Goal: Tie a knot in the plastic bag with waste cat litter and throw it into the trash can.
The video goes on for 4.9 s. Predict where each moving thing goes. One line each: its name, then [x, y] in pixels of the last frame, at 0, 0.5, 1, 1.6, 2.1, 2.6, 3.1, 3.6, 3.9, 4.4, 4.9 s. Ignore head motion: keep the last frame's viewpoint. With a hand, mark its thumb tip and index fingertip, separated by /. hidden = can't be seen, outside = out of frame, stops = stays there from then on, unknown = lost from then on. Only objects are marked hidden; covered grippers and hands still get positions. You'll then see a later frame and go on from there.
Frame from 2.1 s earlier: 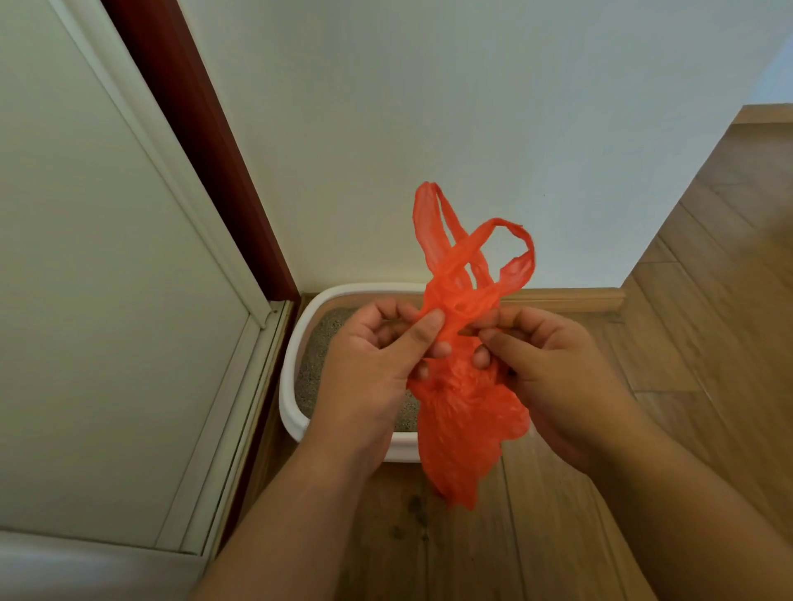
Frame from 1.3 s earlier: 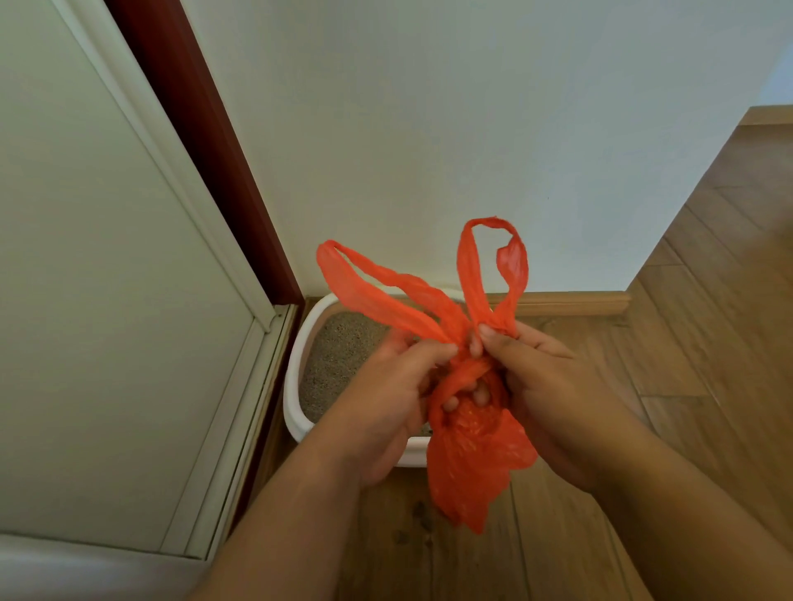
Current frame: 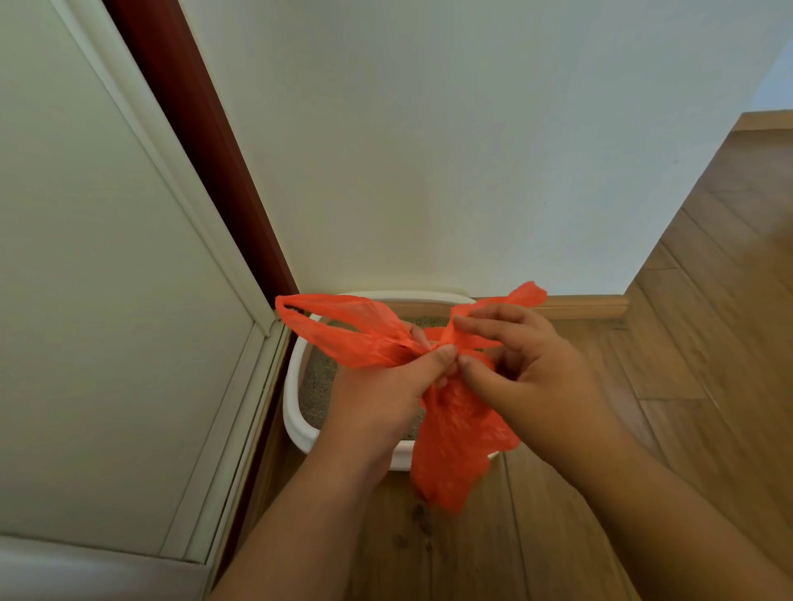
red plastic bag: [456, 403] [456, 403] [455, 404] [461, 416] [456, 418] [464, 422] [449, 397] [455, 399] [448, 395] [440, 364] [456, 441]

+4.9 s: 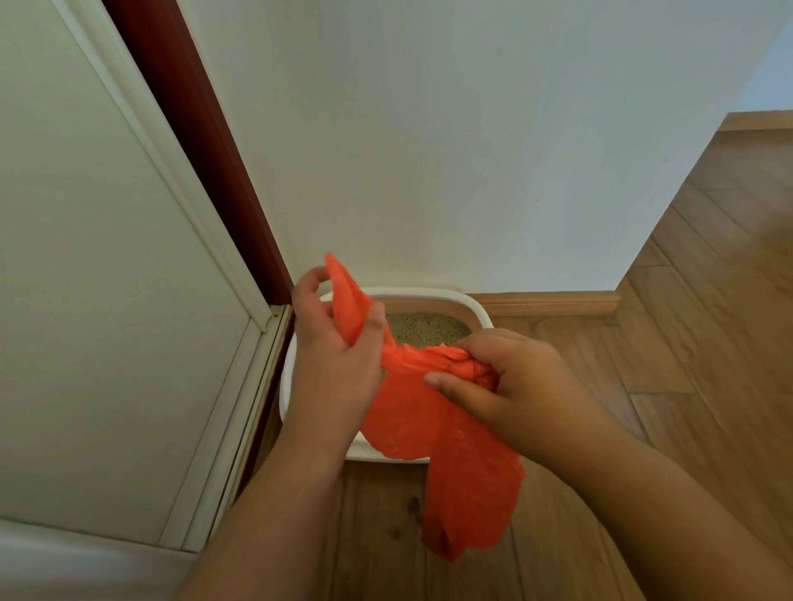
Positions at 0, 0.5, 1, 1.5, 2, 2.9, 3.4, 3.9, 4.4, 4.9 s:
red plastic bag: [449, 427] [484, 434] [501, 472] [491, 442] [504, 485] [514, 307] hidden hidden hidden hidden
left hand: [378, 299]/[346, 266] [465, 392]/[461, 306] [487, 407]/[451, 300] [482, 386]/[506, 338] [478, 400]/[495, 376] [503, 312]/[509, 293] unknown
right hand: [431, 378]/[444, 371] [434, 390]/[450, 277] [431, 387]/[446, 278] [464, 330]/[472, 341] [419, 372]/[429, 342] [481, 203]/[489, 194] unknown

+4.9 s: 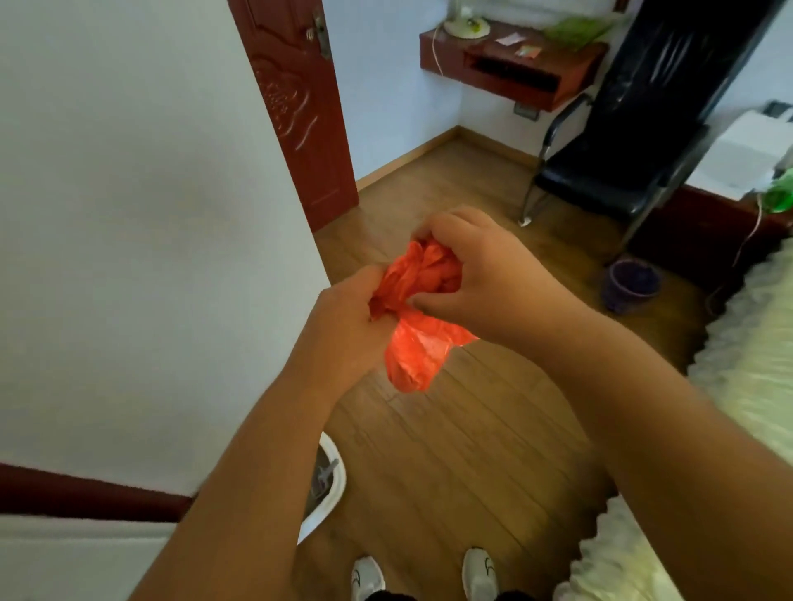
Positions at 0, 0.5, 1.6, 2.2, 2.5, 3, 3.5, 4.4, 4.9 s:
red plastic bag: [416, 322] [438, 301] [666, 153] [683, 70] [715, 69] outside outside [724, 168] [674, 234]
left hand: [405, 302]/[406, 284] [447, 303]/[471, 285] [620, 196]/[651, 183] [665, 129]/[691, 117] [690, 120]/[715, 111] [769, 87]/outside [786, 89]/outside [707, 184]/[718, 182] [659, 240]/[666, 240]
right hand: [409, 300]/[407, 242] [456, 290]/[486, 239] [642, 173]/[670, 136] [677, 108]/[709, 78] [703, 101]/[735, 74] [784, 73]/outside [792, 76]/outside [728, 171]/[730, 164] [678, 234]/[682, 230]

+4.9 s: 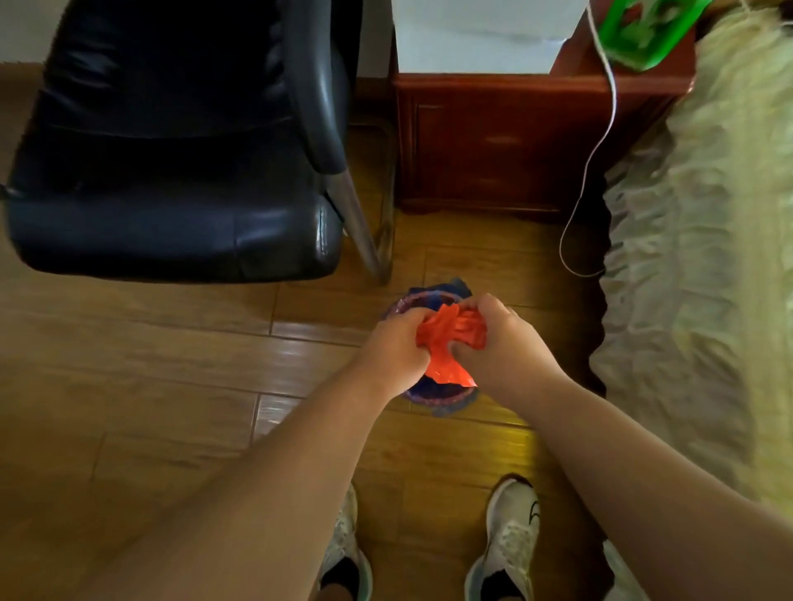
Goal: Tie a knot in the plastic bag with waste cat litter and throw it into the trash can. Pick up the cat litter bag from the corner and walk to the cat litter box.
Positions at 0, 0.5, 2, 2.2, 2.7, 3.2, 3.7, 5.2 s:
red plastic bag: [446, 343] [431, 345] [465, 430] [465, 430] hidden hidden hidden hidden
left hand: [420, 345]/[438, 317] [447, 380]/[433, 329] unknown
right hand: [455, 338]/[458, 301] [440, 341]/[441, 318] unknown

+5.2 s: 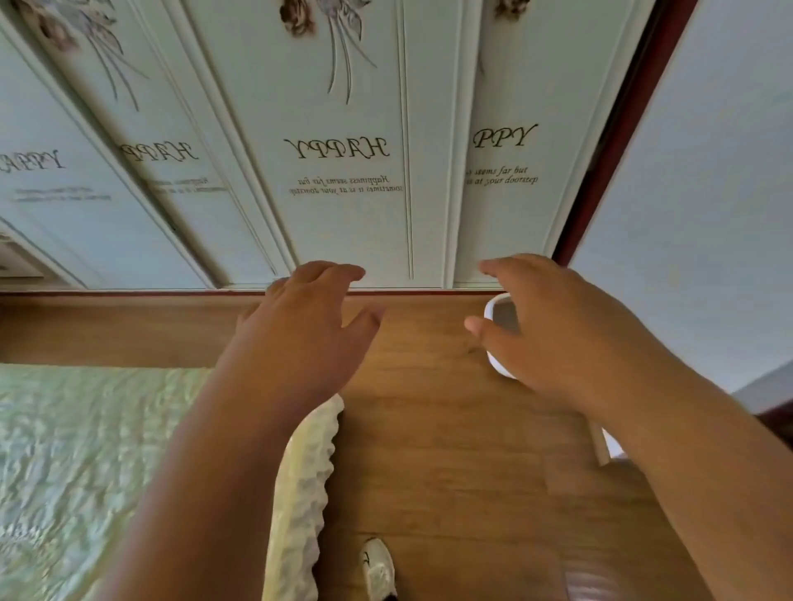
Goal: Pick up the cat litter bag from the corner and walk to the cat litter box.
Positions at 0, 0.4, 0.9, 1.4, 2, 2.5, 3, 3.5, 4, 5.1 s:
left hand: [383, 298]/[366, 265] [332, 215]/[331, 196] [336, 176]/[337, 163] [360, 114]/[348, 109] [310, 95]/[296, 93] [207, 80]/[191, 80] [132, 86]/[109, 90] [96, 78]/[71, 86] [21, 99]/outside outside
right hand: [466, 312]/[479, 251] [392, 234]/[413, 192] [387, 188]/[405, 155] [402, 117]/[405, 93] [345, 91]/[342, 73] [237, 73]/[232, 57] [150, 75]/[133, 62] [109, 72]/[83, 61] [36, 91]/[12, 83] outside

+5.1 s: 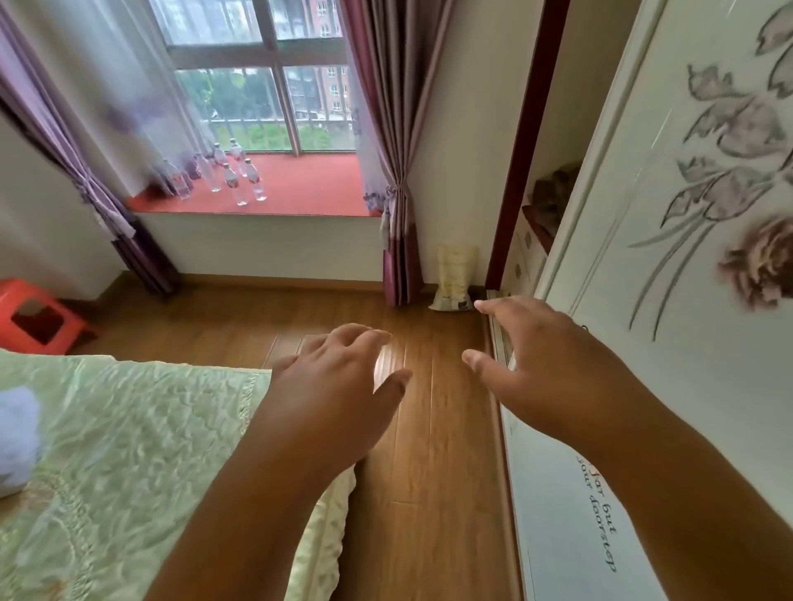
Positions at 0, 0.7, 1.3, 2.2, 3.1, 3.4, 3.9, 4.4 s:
left hand: [413, 362]/[396, 323] [387, 203]/[384, 189] [408, 154]/[403, 150] [437, 109]/[435, 108] [451, 100]/[447, 99] [461, 109]/[456, 109] [452, 155]/[449, 157] [439, 216]/[437, 219]
right hand: [465, 349]/[474, 291] [419, 212]/[431, 186] [432, 156]/[441, 139] [453, 106]/[461, 95] [463, 96]/[469, 89] [473, 106]/[478, 101] [468, 154]/[472, 151] [459, 219]/[460, 214]

